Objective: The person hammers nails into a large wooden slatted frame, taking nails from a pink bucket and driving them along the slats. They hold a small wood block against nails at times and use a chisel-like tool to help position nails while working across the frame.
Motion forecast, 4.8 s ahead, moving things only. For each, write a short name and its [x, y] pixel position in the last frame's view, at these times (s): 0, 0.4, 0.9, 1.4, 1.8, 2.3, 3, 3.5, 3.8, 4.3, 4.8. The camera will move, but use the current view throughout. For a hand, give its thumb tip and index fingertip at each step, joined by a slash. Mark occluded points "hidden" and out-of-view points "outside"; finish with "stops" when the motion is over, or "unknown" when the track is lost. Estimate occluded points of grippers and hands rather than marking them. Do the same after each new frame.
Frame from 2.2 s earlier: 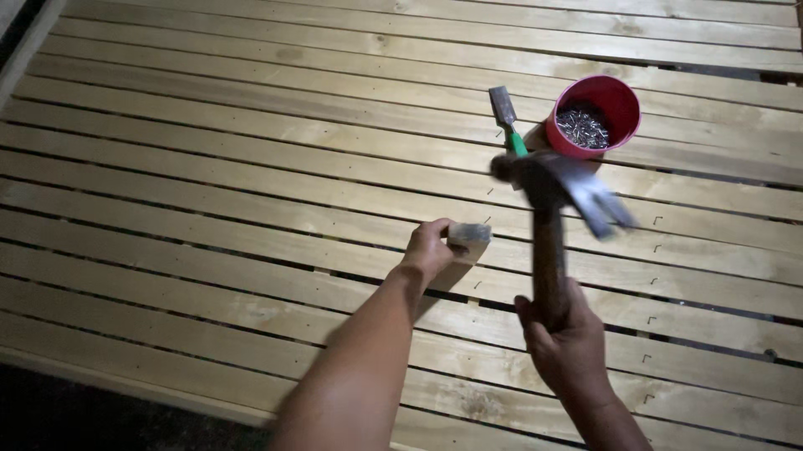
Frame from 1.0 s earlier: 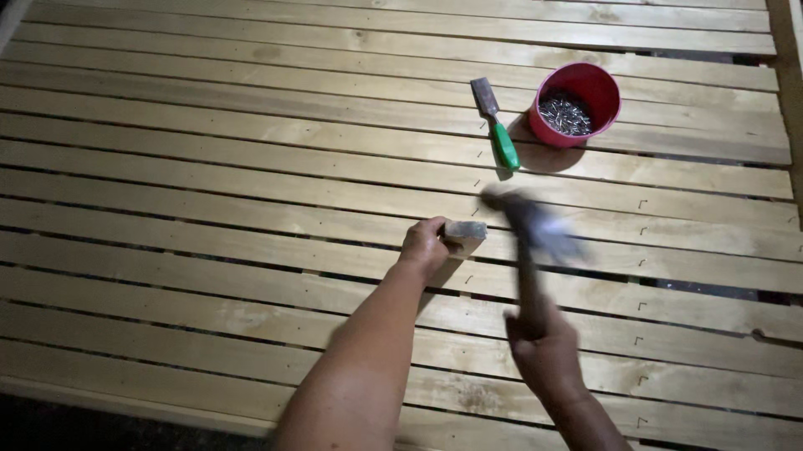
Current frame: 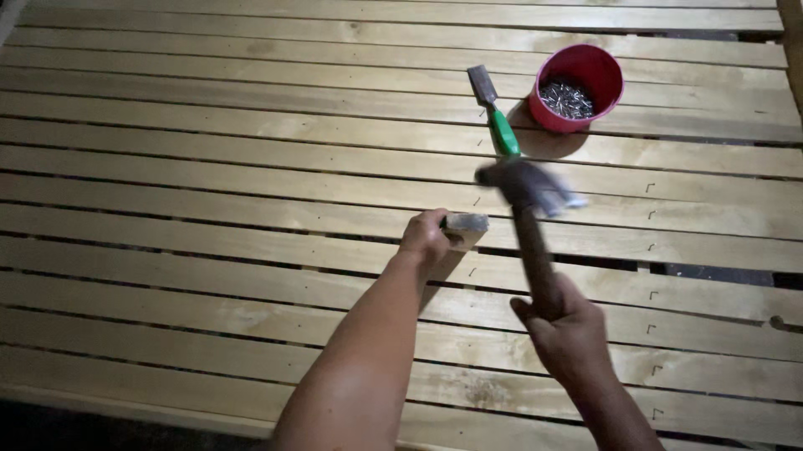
claw hammer with wooden handle: [528, 225] [508, 256] [506, 267] [562, 237] [525, 237] [513, 255] [550, 277] [544, 276] [566, 247] [529, 262] [590, 266]
left hand: [455, 241]/[454, 225] [461, 241]/[452, 223] [465, 223]/[471, 223] [474, 243]/[464, 228] [475, 242]/[465, 226] [472, 224]/[469, 216] [470, 242]/[463, 227] stops
right hand: [515, 308]/[532, 298] [514, 327]/[525, 307] [506, 324]/[519, 322] [518, 308]/[534, 309] [515, 315]/[530, 305] [512, 326]/[528, 318] [521, 342]/[535, 343] [508, 336]/[523, 345] [509, 314]/[526, 321] [502, 323]/[518, 325] [533, 331]/[548, 344]

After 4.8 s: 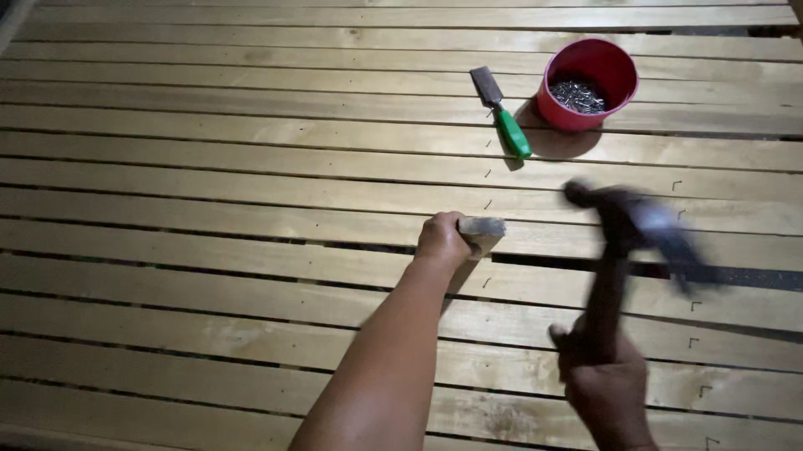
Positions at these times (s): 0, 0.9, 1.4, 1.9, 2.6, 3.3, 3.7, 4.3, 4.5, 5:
claw hammer with wooden handle: [615, 263] [541, 290] [510, 306] [514, 305] [519, 306] [524, 330] [522, 319] [522, 315] [519, 312] [494, 304]
tapered wood block: [481, 233] [483, 235] [485, 234] [485, 235] [485, 246] [465, 243] [452, 241] [406, 246] [419, 232] [281, 220]
left hand: [479, 249]/[470, 227] [478, 246]/[469, 223] [471, 243]/[467, 226] [473, 246]/[470, 230] [475, 263]/[476, 240] [515, 253]/[510, 236] [448, 245]/[452, 234] [361, 251]/[366, 232] [382, 225]/[388, 217] [239, 209]/[256, 196]
right hand: [554, 340]/[572, 355] [524, 347]/[536, 350] [515, 369]/[530, 369] [521, 367]/[531, 358] [527, 366]/[537, 358] [512, 376]/[527, 375] [509, 375]/[525, 371] [504, 369]/[514, 374] [500, 366]/[511, 369] [470, 357]/[483, 358]

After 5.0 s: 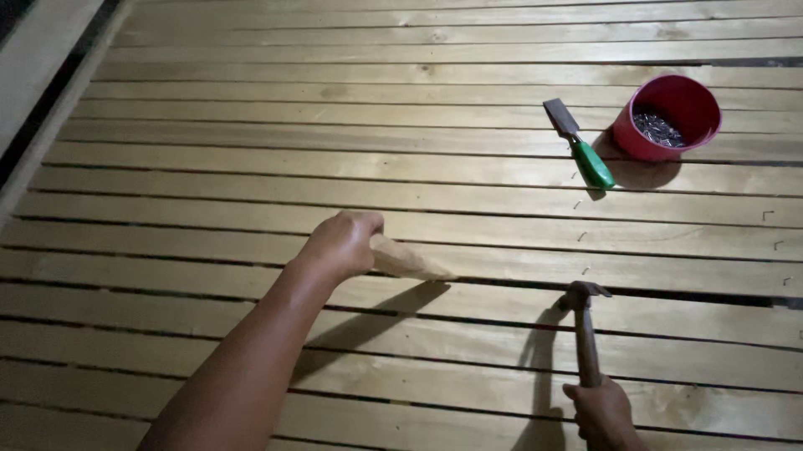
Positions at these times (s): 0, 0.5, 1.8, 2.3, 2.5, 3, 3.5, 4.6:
claw hammer with wooden handle: [585, 333] [481, 331] [472, 279] [472, 259] [462, 267] [458, 259] [433, 258] [498, 258]
tapered wood block: [401, 259] [376, 256] [406, 267] [357, 225] [357, 227] [373, 231] [384, 243] [417, 262]
left hand: [363, 249]/[375, 236] [351, 251]/[360, 238] [380, 275]/[387, 260] [339, 233]/[338, 214] [340, 232]/[338, 216] [363, 236]/[368, 226] [379, 249]/[382, 238] [408, 262]/[411, 263]
right hand: [566, 388]/[577, 389] [470, 384]/[483, 384] [467, 329]/[479, 331] [459, 304]/[474, 303] [450, 313]/[465, 311] [449, 301]/[463, 302] [424, 296]/[440, 300] [489, 328]/[503, 321]

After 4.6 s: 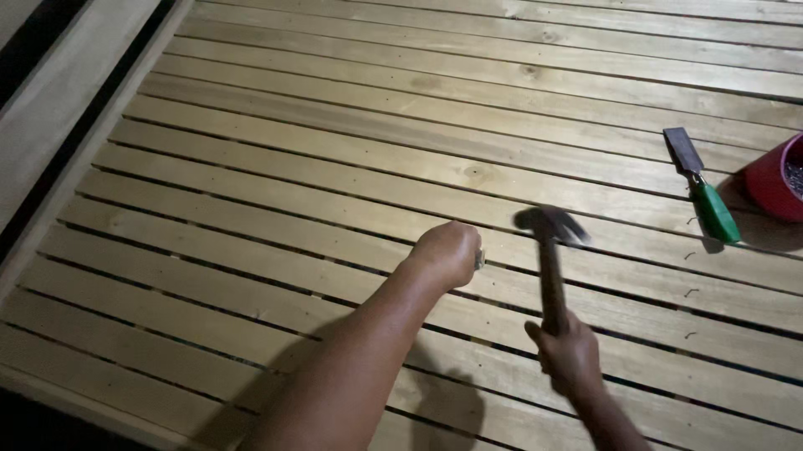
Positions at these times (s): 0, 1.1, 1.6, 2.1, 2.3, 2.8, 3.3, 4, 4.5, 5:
claw hammer with wooden handle: [550, 267] [538, 229] [515, 273] [508, 288] [495, 287] [497, 278] [462, 265] [449, 254] [452, 262] [431, 242]
tapered wood block: [478, 259] [486, 247] [469, 245] [392, 239] [384, 237] [361, 231] [368, 237] [368, 219] [381, 217] [386, 219]
left hand: [469, 258]/[471, 259] [477, 252]/[475, 252] [460, 244]/[458, 246] [365, 229]/[378, 228] [356, 226]/[368, 226] [337, 223]/[349, 218] [349, 239]/[358, 236] [344, 214]/[354, 212] [363, 214]/[370, 215] [377, 215]/[375, 212]
right hand: [530, 332]/[544, 327] [516, 264]/[524, 275] [494, 299]/[506, 307] [496, 332]/[507, 330] [487, 332]/[501, 331] [495, 324]/[509, 326] [451, 301]/[461, 315] [431, 290]/[443, 296] [437, 300]/[450, 304] [418, 275]/[428, 281]

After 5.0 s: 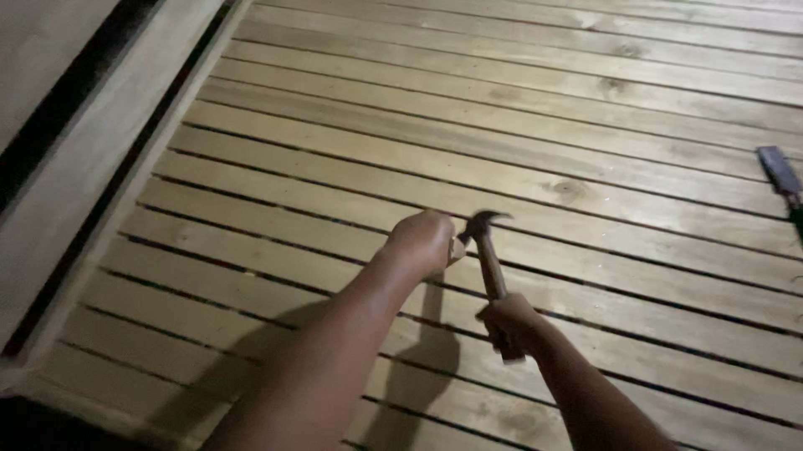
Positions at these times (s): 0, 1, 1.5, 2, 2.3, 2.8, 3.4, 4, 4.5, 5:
claw hammer with wooden handle: [491, 269] [646, 352] [761, 406] [770, 413] [763, 421] [738, 446] [748, 434] outside outside outside
tapered wood block: [455, 249] [608, 267] [775, 300] outside outside outside outside outside outside outside
left hand: [446, 244]/[442, 240] [590, 258]/[592, 254] [759, 292]/[755, 287] outside outside outside outside outside stops
right hand: [475, 306]/[488, 313] [613, 392]/[625, 397] outside outside outside outside outside outside outside outside

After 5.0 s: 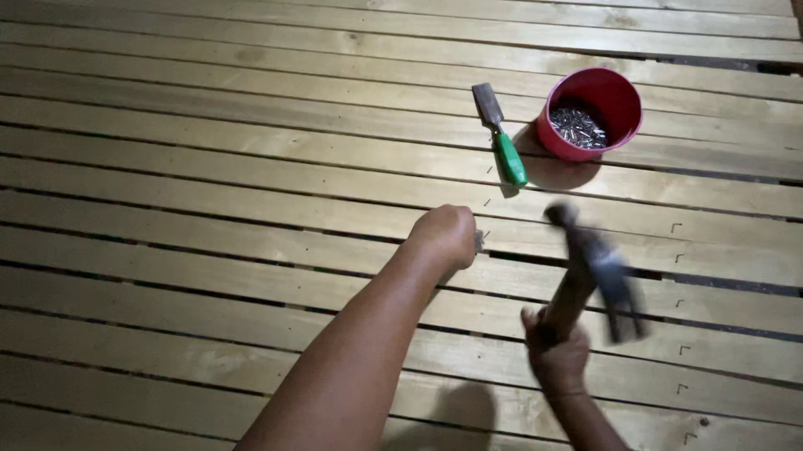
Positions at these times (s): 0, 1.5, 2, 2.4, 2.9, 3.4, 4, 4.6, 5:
claw hammer with wooden handle: [578, 278] [517, 309] [513, 306] [574, 219] [569, 183] [599, 174] [532, 218] [534, 285] [532, 311]
tapered wood block: [478, 239] [466, 181] [472, 206] [482, 183] [480, 185] [492, 184] [480, 190] [489, 193] [498, 191]
left hand: [466, 244]/[462, 242] [449, 188]/[458, 180] [466, 207]/[463, 193] [478, 188]/[470, 153] [485, 195]/[468, 146] [491, 192]/[473, 148] [489, 200]/[470, 150] [486, 208]/[488, 181] [497, 208]/[491, 176]
right hand: [521, 321]/[534, 324] [497, 355]/[503, 358] [499, 356]/[504, 358] [542, 294]/[560, 305] [538, 272]/[548, 276] [541, 262]/[558, 276] [520, 298]/[535, 289] [523, 339]/[536, 339] [520, 354]/[525, 355]

